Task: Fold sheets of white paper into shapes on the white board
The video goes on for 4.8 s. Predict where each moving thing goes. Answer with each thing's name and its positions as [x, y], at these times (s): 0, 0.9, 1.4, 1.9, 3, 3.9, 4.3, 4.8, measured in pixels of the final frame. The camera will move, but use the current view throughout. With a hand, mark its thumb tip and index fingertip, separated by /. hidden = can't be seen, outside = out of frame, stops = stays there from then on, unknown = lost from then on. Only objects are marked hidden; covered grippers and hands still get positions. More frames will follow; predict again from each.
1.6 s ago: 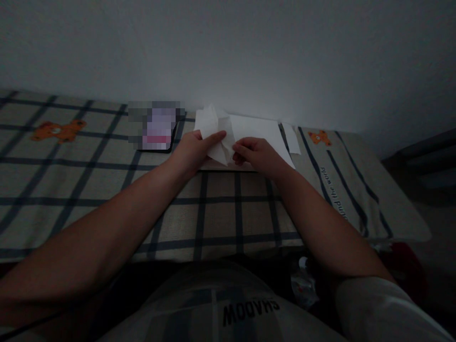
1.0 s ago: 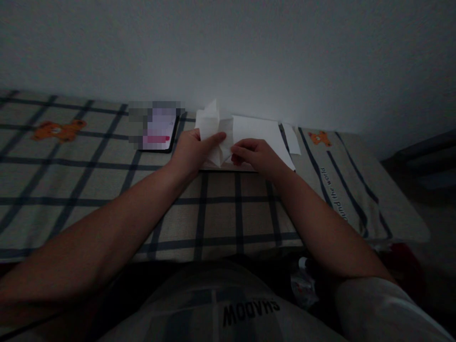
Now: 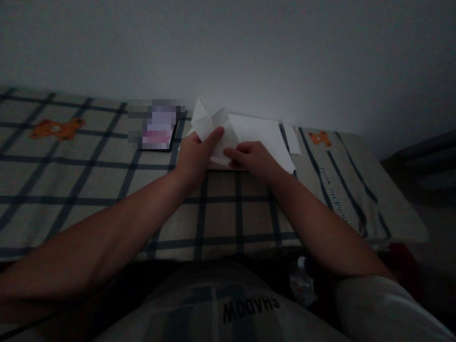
folded white paper shape: [214, 130] [212, 125] [218, 143] [244, 156] [240, 168] [235, 169] stops
left hand: [223, 127]/[220, 131] [225, 130]/[221, 129] [201, 100]/[195, 96] [235, 143]/[233, 139] [232, 141]/[230, 148] [234, 141]/[233, 143] [232, 142]/[231, 144] [234, 144]/[233, 146]
right hand: [222, 151]/[232, 163] [230, 138]/[232, 154] [239, 147]/[252, 146] [244, 130]/[246, 134] [234, 141]/[236, 145] stops

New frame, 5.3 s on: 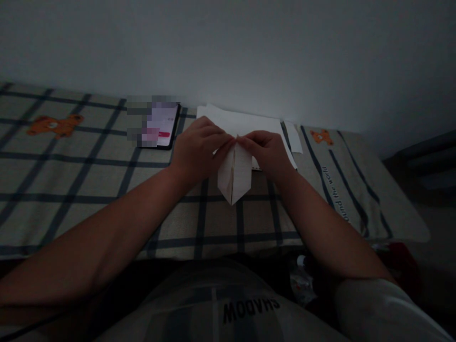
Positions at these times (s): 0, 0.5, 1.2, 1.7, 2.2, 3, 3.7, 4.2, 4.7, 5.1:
right hand: [235, 139]/[236, 147] [234, 141]/[238, 149] [231, 143]/[235, 150] [240, 133]/[244, 142] [240, 134]/[241, 138] [239, 135]/[239, 141] [235, 140]/[238, 142] [237, 135]/[238, 142] [238, 135]/[243, 142] [235, 140]/[239, 143]

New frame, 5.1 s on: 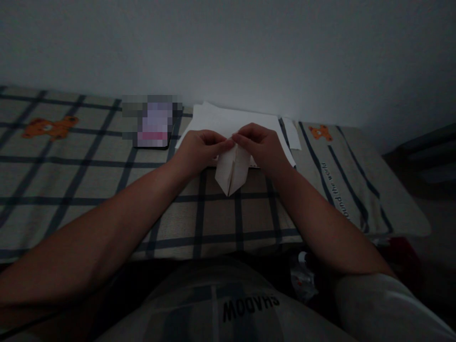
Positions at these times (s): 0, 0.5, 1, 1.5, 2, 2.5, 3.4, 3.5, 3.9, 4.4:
folded white paper shape: [232, 166] [233, 167] [230, 166] [231, 163] [228, 144] [230, 148] [228, 159] stops
left hand: [235, 144]/[228, 149] [234, 139]/[232, 145] [234, 141]/[229, 148] [234, 140]/[231, 142] [226, 131]/[216, 143] [227, 135]/[217, 145] [227, 134]/[224, 139] [227, 131]/[224, 139] [222, 134]/[222, 140] [226, 133]/[222, 136]
right hand: [231, 138]/[235, 140] [234, 135]/[240, 141] [241, 127]/[241, 142] [236, 129]/[239, 138] [232, 133]/[231, 131] [227, 144]/[229, 148] [222, 157]/[226, 160] stops

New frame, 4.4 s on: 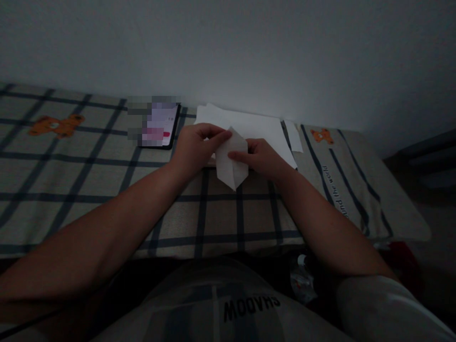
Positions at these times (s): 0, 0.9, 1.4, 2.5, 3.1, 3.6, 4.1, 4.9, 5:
folded white paper shape: [232, 159] [232, 159] [231, 165] [226, 173] [231, 171] stops
left hand: [229, 135]/[225, 137] [226, 133]/[225, 137] [233, 140]/[233, 141] [229, 144]/[229, 147] [234, 141]/[232, 144] stops
right hand: [227, 155]/[230, 158] [229, 149]/[232, 154] [238, 138]/[240, 140] [234, 148]/[236, 149] [234, 144]/[238, 145] [233, 144]/[238, 146] stops

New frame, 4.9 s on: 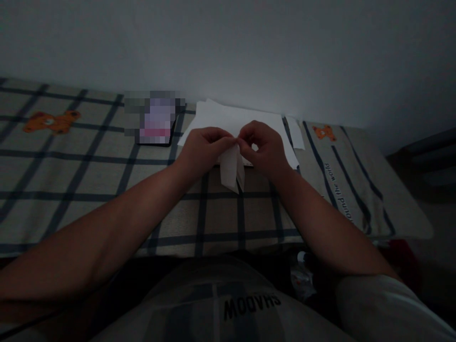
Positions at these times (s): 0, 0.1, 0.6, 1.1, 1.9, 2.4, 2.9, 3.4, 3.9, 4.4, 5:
folded white paper shape: [232, 166] [232, 166] [232, 168] [235, 164] [234, 165] [238, 169] [240, 167] [235, 163] [235, 167] [241, 170] [237, 159]
right hand: [235, 143]/[241, 144] [234, 144]/[241, 145] [238, 143]/[240, 145] [236, 137]/[241, 139] [235, 141]/[239, 143] [234, 141]/[240, 143] [238, 136]/[242, 139] [236, 138]/[239, 139] [236, 142]/[238, 143] [237, 141]/[242, 143] [269, 123]/[270, 127]

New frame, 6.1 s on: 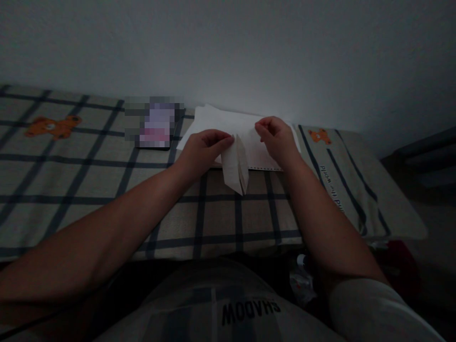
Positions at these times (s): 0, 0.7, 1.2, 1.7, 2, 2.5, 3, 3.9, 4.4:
folded white paper shape: [234, 164] [238, 149] [233, 153] [239, 146] [242, 143] [239, 133] [237, 135] [228, 150] [229, 144]
left hand: [234, 141]/[232, 143] [231, 139]/[226, 147] [235, 144]/[228, 152] [240, 153]/[234, 155] [239, 157]/[237, 153] [235, 151]/[231, 146] [234, 143]/[231, 146] [225, 132]/[221, 145] [232, 146]/[228, 147]
right hand: [254, 124]/[255, 128] [240, 133]/[240, 135] [235, 137]/[237, 147] [241, 130]/[241, 138] [246, 127]/[246, 137] [237, 134]/[238, 145] [234, 138]/[237, 148] [236, 134]/[236, 146] [241, 132]/[239, 130]

